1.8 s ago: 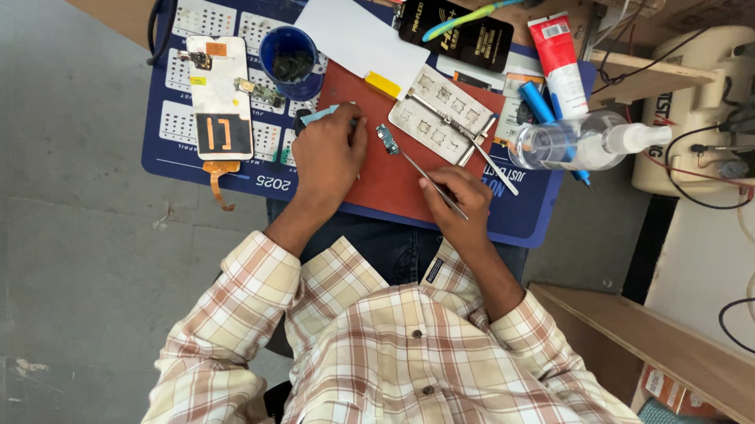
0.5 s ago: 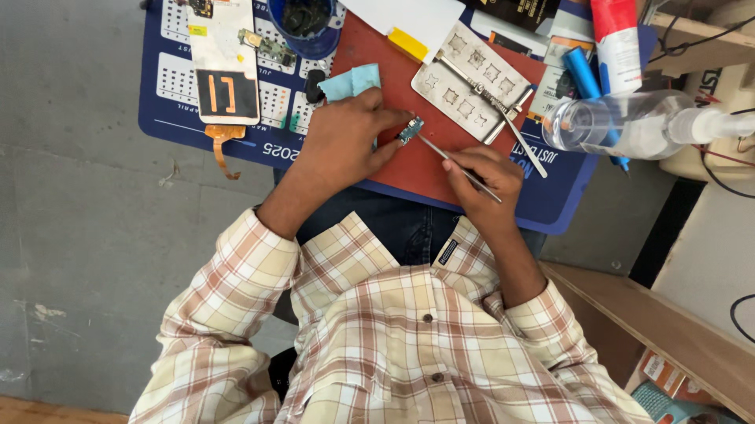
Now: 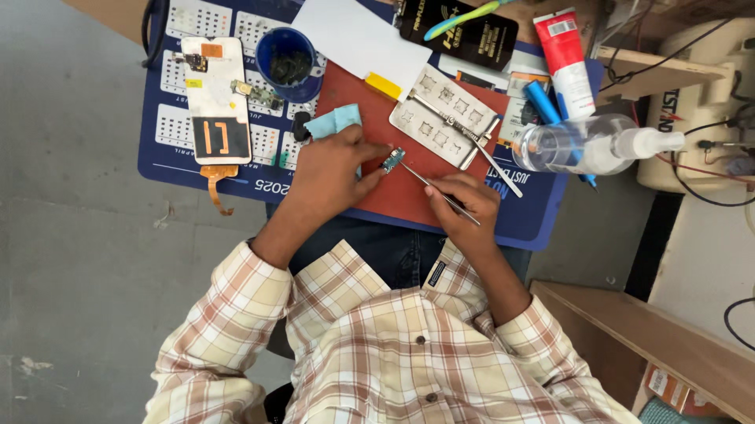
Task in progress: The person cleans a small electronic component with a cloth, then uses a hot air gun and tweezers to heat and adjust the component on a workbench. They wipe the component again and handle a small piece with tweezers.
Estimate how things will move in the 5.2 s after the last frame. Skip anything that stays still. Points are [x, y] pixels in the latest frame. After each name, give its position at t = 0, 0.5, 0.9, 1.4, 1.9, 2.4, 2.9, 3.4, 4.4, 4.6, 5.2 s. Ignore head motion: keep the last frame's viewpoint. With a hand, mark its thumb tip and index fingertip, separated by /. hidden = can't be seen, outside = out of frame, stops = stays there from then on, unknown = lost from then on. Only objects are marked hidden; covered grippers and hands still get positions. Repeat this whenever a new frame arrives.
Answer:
metal tweezers: [441, 194] [483, 215] [472, 201] [457, 183] stops
clear spray bottle: [586, 146] [586, 146] [586, 146] [586, 146] [586, 150] [595, 153] [608, 162] [495, 252] [437, 230] [437, 232] [436, 240]
light blue cloth: [334, 121] [334, 121] [334, 121] [334, 121] [334, 121] [334, 121] [334, 121] [334, 121] [334, 121] [334, 121] [347, 138]
left hand: [383, 174]/[388, 151] [381, 166]/[384, 157] [384, 181]/[388, 146] [381, 180]/[387, 125] [381, 182]/[397, 151] [383, 187]/[396, 153] [381, 187]/[392, 150] [381, 186]/[390, 141] [380, 190]/[385, 127] [379, 191]/[385, 128] [356, 155]/[353, 145]
right hand: [428, 187]/[431, 180] [460, 198]/[472, 201] [457, 192]/[475, 195] [517, 190]/[573, 188] [540, 147]/[665, 144] [583, 159]/[693, 144] [597, 132]/[744, 143] [533, 245]/[500, 131] [411, 226]/[427, 160] [412, 225]/[431, 160] [412, 238]/[431, 173]

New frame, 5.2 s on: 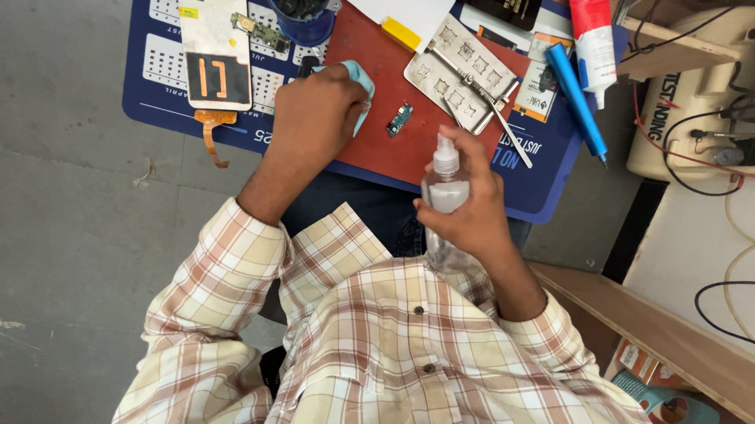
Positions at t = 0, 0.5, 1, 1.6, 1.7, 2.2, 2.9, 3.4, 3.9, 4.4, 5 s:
small blue circuit board: [400, 119] hidden hidden hidden hidden hidden hidden hidden hidden hidden [425, 157]
clear spray bottle: [446, 203] [464, 200] [655, 171] [632, 136] [633, 134] [651, 143] stops
light blue cloth: [359, 87] [402, 102] [389, 97] [398, 121] [399, 119] [425, 136] [432, 160] [428, 148] [432, 152] [430, 159] [434, 151]
left hand: [365, 108]/[363, 97] [404, 132]/[410, 108] [395, 121]/[386, 118] [396, 136]/[385, 121] [394, 134]/[387, 117] [404, 132]/[420, 119] [428, 155]/[443, 138] [419, 139]/[424, 135] [429, 148]/[425, 150] [424, 149]/[426, 158] [422, 137]/[425, 155]
right hand: [419, 200]/[447, 131] [432, 193]/[476, 128] [596, 146]/[737, 141] [578, 116]/[707, 133] [578, 118]/[707, 134] [585, 126]/[733, 149] [448, 160]/[448, 148] [428, 168]/[438, 138] [450, 154]/[439, 136] [436, 170]/[437, 144] [419, 170]/[442, 140]

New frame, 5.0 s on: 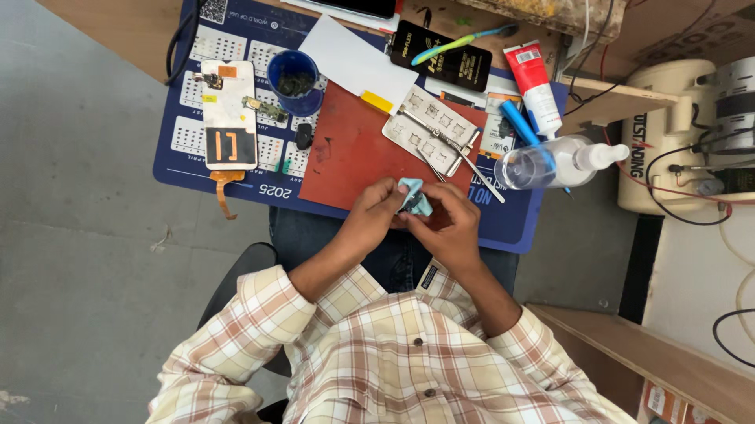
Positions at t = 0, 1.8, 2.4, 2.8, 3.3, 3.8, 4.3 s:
light blue cloth: [414, 197] [405, 196] [391, 188] [390, 195] [389, 182] [401, 187] [400, 192]
left hand: [404, 187]/[410, 201] [397, 183]/[405, 191] [383, 189]/[400, 187] [384, 187]/[395, 189] [381, 179]/[395, 176] [388, 184]/[405, 175] [389, 179]/[400, 188]
right hand: [404, 213]/[419, 187] [455, 152]/[470, 128] outside outside outside [411, 159]/[402, 150] [409, 172]/[404, 167]

